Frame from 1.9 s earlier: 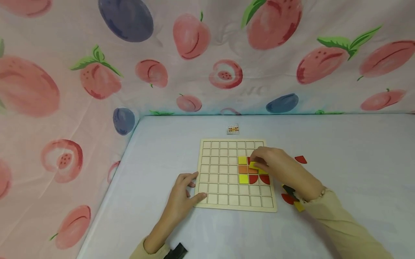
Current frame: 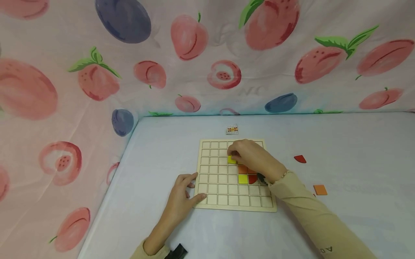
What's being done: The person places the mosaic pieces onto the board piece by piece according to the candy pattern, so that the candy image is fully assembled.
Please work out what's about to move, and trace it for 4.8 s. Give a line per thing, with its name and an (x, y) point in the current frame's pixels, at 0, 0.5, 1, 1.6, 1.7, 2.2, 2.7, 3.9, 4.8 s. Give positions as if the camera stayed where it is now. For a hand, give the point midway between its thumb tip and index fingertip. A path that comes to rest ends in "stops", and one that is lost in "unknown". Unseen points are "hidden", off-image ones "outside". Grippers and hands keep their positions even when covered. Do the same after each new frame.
orange square tile: hidden hidden hidden hidden hidden hidden hidden (301, 190) (294, 182)
right hand: (230, 158) (232, 159) (236, 161) (250, 168) (253, 169) (269, 175) (280, 182) (297, 192) (289, 187)

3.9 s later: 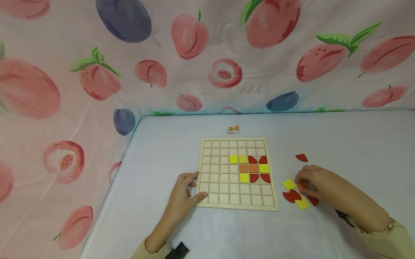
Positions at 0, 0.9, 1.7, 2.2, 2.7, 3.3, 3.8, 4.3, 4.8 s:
orange square tile: (303, 189) (295, 181) (269, 171) (255, 169) (243, 168) (235, 167) stops
right hand: (299, 191) (290, 186) (265, 175) (253, 172) (241, 169) (233, 168) (230, 168) (231, 169) (234, 169)

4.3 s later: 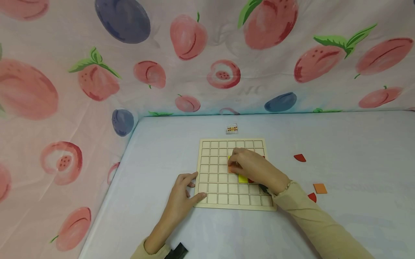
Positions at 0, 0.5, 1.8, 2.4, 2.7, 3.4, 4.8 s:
yellow square tile: (286, 184) (286, 184) (286, 184) (286, 184) (286, 184) (285, 183) (240, 177)
right hand: (230, 169) (233, 169) (271, 178) (282, 187) (284, 187) (282, 186) (242, 178)

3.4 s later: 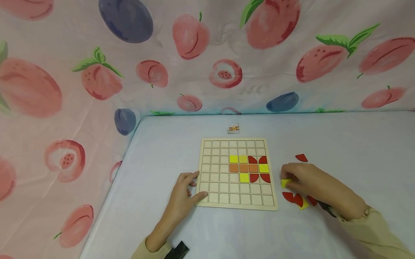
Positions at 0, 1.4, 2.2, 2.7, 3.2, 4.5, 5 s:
yellow square tile: (286, 183) (241, 176) (233, 177) stops
right hand: (284, 186) (243, 177) (235, 178) (235, 177) (235, 177) (267, 177) (280, 183)

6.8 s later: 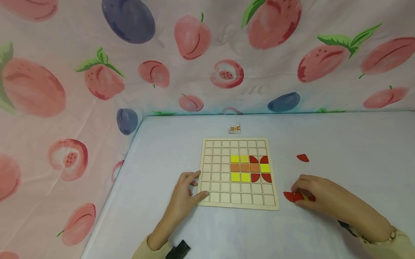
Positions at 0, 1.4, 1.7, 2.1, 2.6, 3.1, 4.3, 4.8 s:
red quarter-circle tile: (298, 197) (291, 183) (282, 179) (270, 172) (257, 166) (245, 164) (226, 158) (226, 159)
right hand: (295, 202) (283, 189) (278, 184) (267, 177) (254, 171) (244, 166) (226, 159) (224, 160)

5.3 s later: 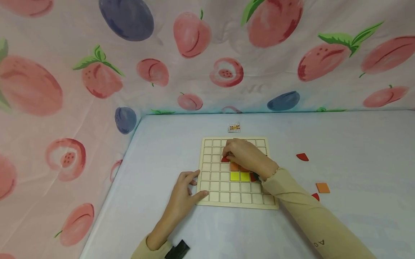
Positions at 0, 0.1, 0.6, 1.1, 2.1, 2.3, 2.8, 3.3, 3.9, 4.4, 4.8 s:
red quarter-circle tile: (289, 197) (289, 197) (289, 197) (289, 197) (289, 197) (289, 197) (289, 197) (288, 194) (287, 193) (275, 187) (261, 183)
right hand: (225, 159) (225, 159) (227, 161) (237, 165) (268, 181) (272, 183) (279, 190) (286, 198) (284, 199) (272, 190) (260, 185)

